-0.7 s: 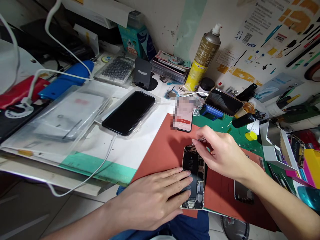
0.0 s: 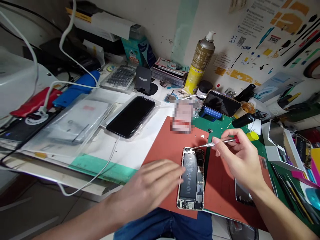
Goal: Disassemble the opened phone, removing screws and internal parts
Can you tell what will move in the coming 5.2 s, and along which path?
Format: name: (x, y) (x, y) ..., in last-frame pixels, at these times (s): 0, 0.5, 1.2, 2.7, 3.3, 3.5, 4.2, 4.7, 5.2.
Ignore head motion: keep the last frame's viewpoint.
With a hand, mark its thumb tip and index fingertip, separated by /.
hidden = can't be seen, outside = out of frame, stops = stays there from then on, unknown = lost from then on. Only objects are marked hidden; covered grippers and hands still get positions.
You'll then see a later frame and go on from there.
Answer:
silver precision screwdriver with red cap: (216, 143) (223, 147) (231, 143) (231, 145) (230, 146) (226, 146) (208, 142) (212, 143) (211, 143)
left hand: (180, 182)/(188, 173) (195, 150)/(195, 154) (190, 138)/(192, 138) (189, 133)/(192, 135) (177, 160)/(183, 154) (180, 199)/(188, 175) (180, 211)/(190, 183) (182, 207)/(188, 183) (183, 205)/(188, 182)
right hand: (215, 141)/(221, 140) (224, 142)/(227, 144) (234, 139)/(235, 141) (234, 140)/(234, 143) (229, 144)/(232, 145) (225, 145)/(230, 146) (207, 141)/(210, 141) (210, 144)/(213, 142) (209, 144)/(211, 143)

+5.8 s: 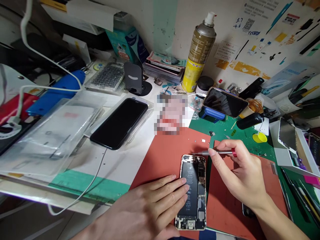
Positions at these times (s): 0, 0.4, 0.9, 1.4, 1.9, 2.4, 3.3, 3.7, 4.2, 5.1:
silver precision screwdriver with red cap: (215, 153) (218, 152) (211, 155) (212, 157) (214, 156) (212, 158) (213, 158) (214, 157) (219, 156) (219, 161)
left hand: (180, 228)/(187, 199) (180, 227)/(187, 198) (183, 229)/(187, 198) (182, 230)/(188, 198) (183, 228)/(188, 198) (182, 230)/(188, 198) (183, 229)/(187, 198) (182, 233)/(188, 198) (180, 165)/(181, 164) (181, 158)/(182, 164)
right hand: (213, 153)/(217, 152) (215, 151)/(221, 151) (209, 157)/(211, 155) (209, 158)/(211, 158) (212, 156)/(215, 155) (211, 158)/(213, 158) (210, 157)/(213, 158) (212, 157)/(215, 157) (217, 156)/(221, 157) (217, 158)/(223, 160)

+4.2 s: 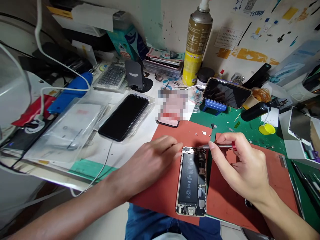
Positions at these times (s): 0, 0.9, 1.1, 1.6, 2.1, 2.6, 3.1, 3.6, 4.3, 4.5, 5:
silver precision screwdriver with red cap: (216, 146) (215, 148) (213, 150) (207, 150) (205, 151) (197, 149) (195, 147) (197, 147) (200, 147) (200, 150) (218, 144)
left hand: (178, 155)/(180, 155) (181, 149)/(182, 155) (178, 153)/(181, 156) (179, 204)/(185, 186) (179, 207)/(185, 188) (180, 211)/(184, 189) (179, 223)/(184, 188) (179, 221)/(184, 188) (180, 221)/(185, 189) (179, 220)/(185, 189) (176, 200)/(180, 180)
right hand: (214, 146)/(218, 146) (214, 148)/(220, 149) (211, 150)/(216, 151) (205, 151)/(209, 152) (202, 151)/(206, 153) (189, 152)/(193, 156) (188, 154)/(188, 152) (189, 152)/(189, 153) (193, 152)/(195, 151) (194, 154)/(195, 152) (212, 144)/(221, 144)

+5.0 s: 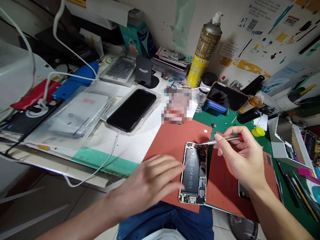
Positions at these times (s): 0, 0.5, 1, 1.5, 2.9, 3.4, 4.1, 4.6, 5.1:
silver precision screwdriver with red cap: (220, 140) (217, 140) (229, 134) (233, 133) (228, 167) stops
metal tweezers: (279, 185) (279, 185) (279, 185) (279, 185) (279, 185) (265, 186) (238, 189) (193, 156) (193, 154)
left hand: (183, 186)/(185, 170) (190, 148)/(192, 149) (189, 129)/(189, 131) (186, 131)/(188, 130) unknown
right hand: (217, 138)/(224, 138) (220, 135)/(225, 137) (233, 127)/(239, 131) (234, 128)/(241, 131) (264, 184)/(254, 182) unknown

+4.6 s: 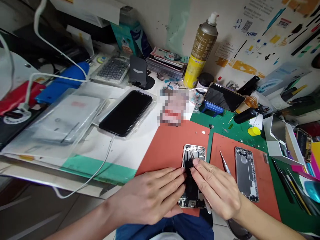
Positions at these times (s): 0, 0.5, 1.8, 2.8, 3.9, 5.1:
metal tweezers: (192, 159) (191, 157) (212, 135) (197, 145) (195, 146) (195, 153)
right hand: (207, 186)/(191, 173) (204, 184)/(188, 172) (207, 137)/(208, 138) (193, 148)/(196, 158) (191, 147)/(196, 158) (195, 151)/(187, 154)

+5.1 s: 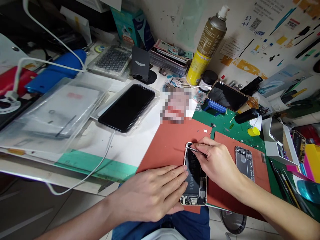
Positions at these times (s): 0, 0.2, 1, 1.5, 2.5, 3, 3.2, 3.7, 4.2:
metal tweezers: (197, 151) (197, 150) (202, 143) (200, 146) (210, 143) (238, 155) (241, 146) (232, 139) (236, 135)
left hand: (183, 205)/(186, 184) (184, 205)/(186, 184) (184, 205)/(186, 184) (184, 203)/(187, 184) (183, 201)/(187, 183) (189, 189)/(194, 168) (195, 179)/(199, 153) (193, 177)/(200, 156) (208, 192)/(200, 159)
right hand: (197, 149)/(189, 151) (197, 148)/(190, 154) (198, 145)/(197, 151) (196, 146)/(198, 156) (205, 145)/(199, 144) (241, 133)/(230, 151) (246, 124)/(236, 145) (232, 134)/(227, 139) (236, 133)/(232, 135)

